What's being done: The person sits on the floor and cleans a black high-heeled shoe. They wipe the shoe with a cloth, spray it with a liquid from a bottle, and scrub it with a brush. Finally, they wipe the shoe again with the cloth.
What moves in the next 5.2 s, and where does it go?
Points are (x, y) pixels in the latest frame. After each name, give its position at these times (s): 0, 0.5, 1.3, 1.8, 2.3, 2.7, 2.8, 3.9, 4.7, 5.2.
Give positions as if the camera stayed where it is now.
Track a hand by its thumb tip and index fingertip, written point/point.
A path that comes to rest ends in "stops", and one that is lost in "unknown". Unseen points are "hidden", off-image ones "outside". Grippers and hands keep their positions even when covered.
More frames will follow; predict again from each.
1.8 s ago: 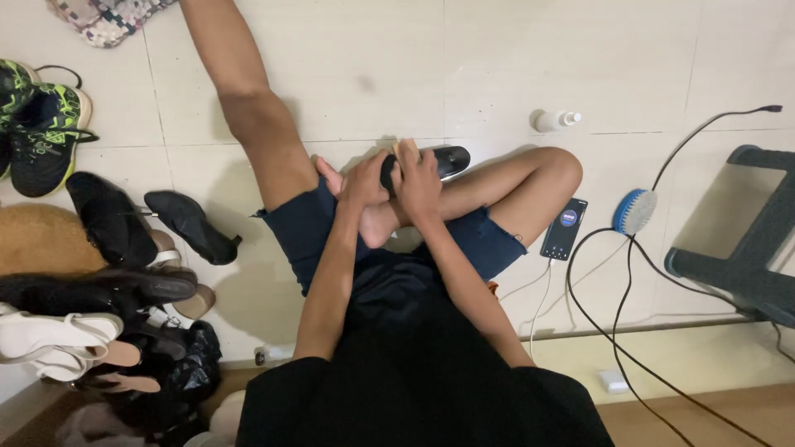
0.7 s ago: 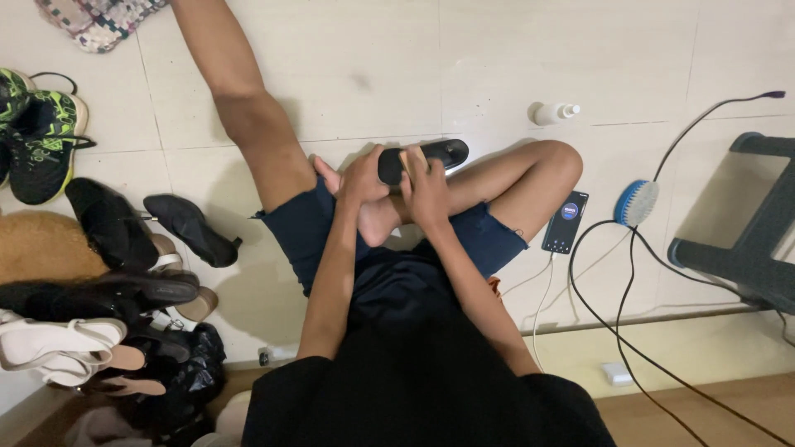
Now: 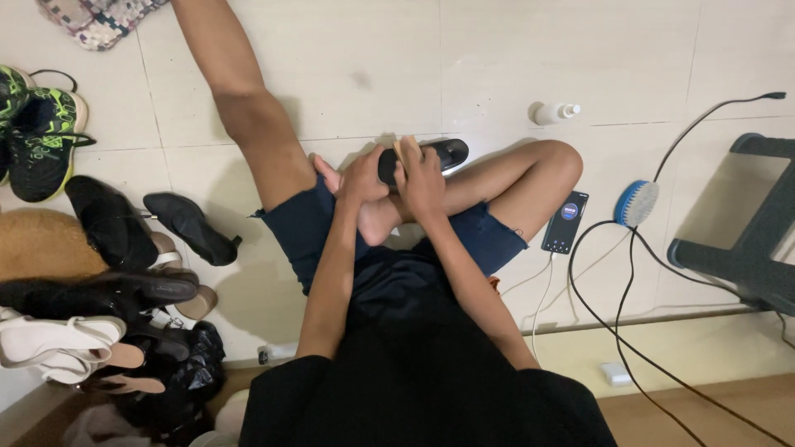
black high-heeled shoe: (431, 155) (431, 156) (405, 167) (384, 134) (339, 124) (319, 124) (328, 135) (329, 100) (315, 74) (315, 77)
wooden shoe brush: (404, 151) (401, 150) (414, 143) (500, 158) (494, 111) stops
orange cloth: (494, 283) (494, 283) (494, 283) (494, 283) (494, 283) (494, 283) (503, 299) (419, 0) (402, 18) outside
left hand: (379, 185)/(382, 161) (380, 187)/(383, 163) (384, 193)/(384, 166) (380, 190)/(358, 157) (367, 198)/(333, 162) (354, 191)/(310, 167) (360, 190)/(317, 171) (354, 157)/(305, 127) (338, 119)/(300, 94) (336, 115)/(302, 87)
right hand: (399, 165)/(404, 142) (397, 162)/(401, 140) (405, 156)/(413, 133) (521, 148)/(515, 143) (490, 230)/(493, 227) (503, 289)/(497, 291) (491, 316)/(497, 305) (404, 54)/(409, 28) (401, 94)/(397, 68) (380, 11)/outside

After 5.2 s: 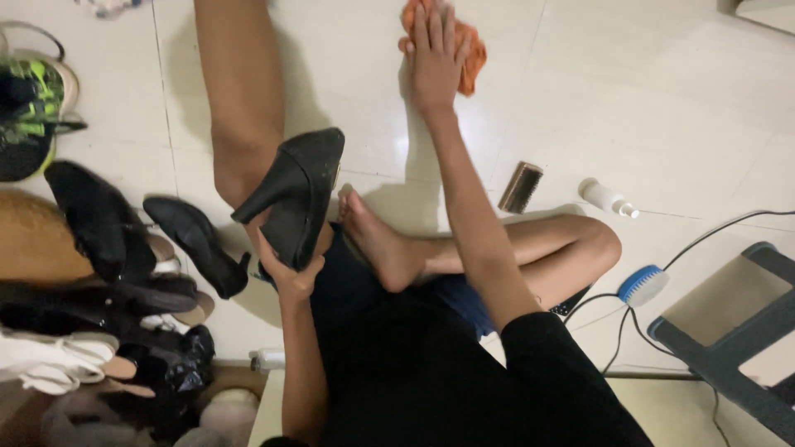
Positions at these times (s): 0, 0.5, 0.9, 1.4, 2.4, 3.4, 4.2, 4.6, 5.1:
black high-heeled shoe: (299, 195) (295, 196) (291, 192) (333, 181) (431, 241) (434, 236) (419, 240) (441, 230) (427, 231)
orange cloth: (447, 45) (443, 115) (400, 193) (396, 189) outside outside outside outside outside
left hand: (323, 250)/(280, 212) (325, 255)/(281, 217) (324, 253)/(284, 219) (337, 242)/(298, 217) (375, 280)/(372, 247) (377, 274)/(377, 236) stops
right hand: (402, 52)/(411, 15) (417, 113)/(418, 83) (382, 175)/(382, 146) (350, 147)/(349, 129) (372, 293)/(377, 267) (406, 268)/(410, 248) (426, 303)/(423, 294) (371, 271)/(382, 249) (379, 307)/(381, 304)

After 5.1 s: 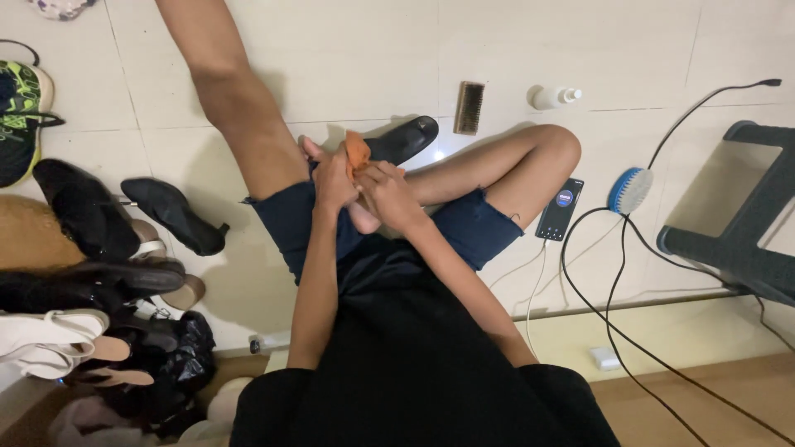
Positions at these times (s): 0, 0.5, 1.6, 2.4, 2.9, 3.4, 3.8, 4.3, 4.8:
black high-heeled shoe: (397, 142) (395, 143) (399, 134) (402, 132) (386, 129) (360, 121) (348, 117) (348, 129) (343, 134)
orange cloth: (358, 155) (351, 154) (377, 127) (372, 136) (383, 144) (428, 125) (403, 138) (400, 126) (356, 123)
left hand: (359, 184)/(350, 153) (341, 152)/(323, 143) (360, 179)/(350, 144) (362, 175)/(349, 143) (360, 168)/(347, 143) (366, 155)/(328, 114) (361, 147)/(321, 107) (352, 164)/(332, 111) (352, 169)/(334, 117)
right hand: (356, 184)/(358, 187) (337, 177)/(334, 158) (366, 156)/(366, 133) (356, 151)/(365, 125) (383, 176)/(374, 159) (404, 156)/(418, 139) (397, 168)/(398, 145) (402, 145)/(407, 134) (357, 146)/(358, 118)

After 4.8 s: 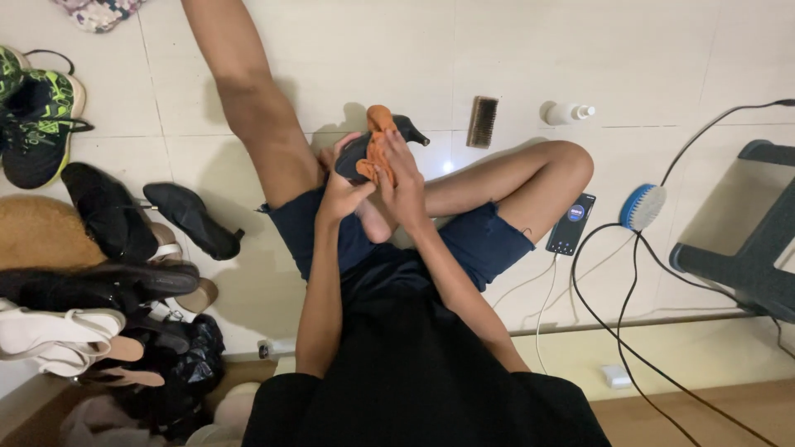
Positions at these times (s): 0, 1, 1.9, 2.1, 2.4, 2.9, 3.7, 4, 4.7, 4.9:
black high-heeled shoe: (365, 151) (363, 147) (365, 139) (370, 145) (373, 151) (381, 149) (385, 140) stops
orange cloth: (379, 143) (387, 159) (412, 169) (415, 156) (414, 157) (457, 153) stops
white spray bottle: (568, 113) (568, 113) (568, 113) (568, 113) (568, 113) (568, 113) (568, 113) (580, 108) (470, 163) (450, 156)
left hand: (372, 185)/(358, 134) (329, 144)/(349, 127) (337, 146)/(315, 141) (363, 165)/(324, 137) (364, 190)/(332, 152) (374, 187)/(347, 148) (377, 178)/(352, 141) (381, 175)/(354, 138) stops
right hand: (378, 164)/(381, 137) (396, 154)/(388, 130) (410, 170)/(429, 134) (411, 153)/(420, 120) (411, 158)/(416, 132) (424, 169)/(433, 148) (555, 120)/(619, 118) (555, 104)/(581, 100) (447, 162)/(463, 148) (423, 163)/(438, 143)

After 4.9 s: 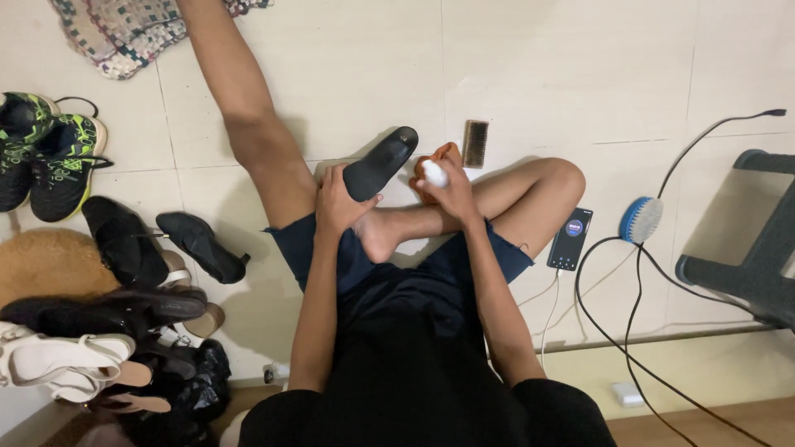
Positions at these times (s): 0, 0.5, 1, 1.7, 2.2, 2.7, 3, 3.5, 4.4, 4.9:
orange cloth: (441, 161) (424, 182) (565, 118) (553, 121) stops
white spray bottle: (435, 174) (432, 166) (549, 128) (439, 197) (430, 218) (433, 222) (435, 225) (444, 227) (449, 229) (454, 228)
right hand: (416, 183)/(429, 163) (418, 179)/(433, 156) (533, 124)/(559, 121) (436, 186)/(447, 173) (441, 205)/(445, 170) (445, 212)/(447, 173) (452, 215)/(448, 176) (457, 223)/(451, 174) (462, 226)/(452, 174) (471, 225)/(453, 175)

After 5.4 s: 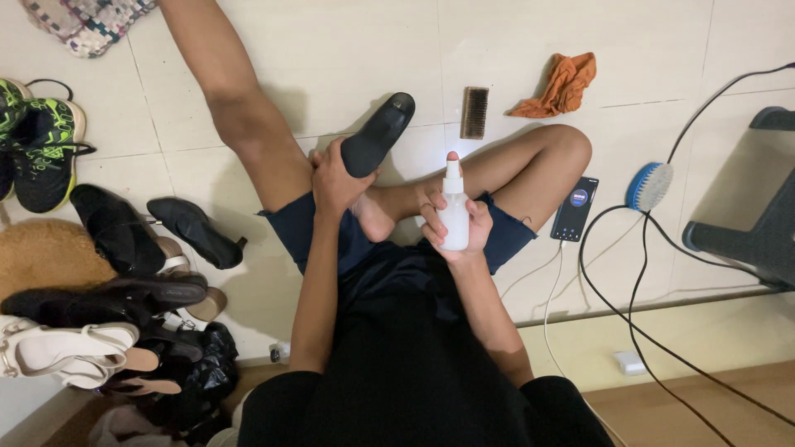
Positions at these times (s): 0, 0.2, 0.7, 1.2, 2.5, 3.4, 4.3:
black high-heeled shoe: (378, 134) (378, 133) (378, 134) (378, 133) (379, 133) (373, 149) (367, 146)
white spray bottle: (453, 212) (455, 213) (455, 213) (454, 213) (456, 212) (418, 163) (419, 166)
left hand: (377, 173)/(345, 139) (377, 174)/(345, 140) (377, 172)/(345, 139) (378, 172)/(345, 139) (379, 173)/(346, 138) (376, 187)/(344, 157) (377, 183)/(340, 156)
right hand: (473, 203)/(452, 150) (475, 202)/(455, 149) (478, 202)/(451, 159) (481, 198)/(451, 196) (485, 197)/(454, 196) (411, 173)/(412, 136) (416, 165)/(417, 129)

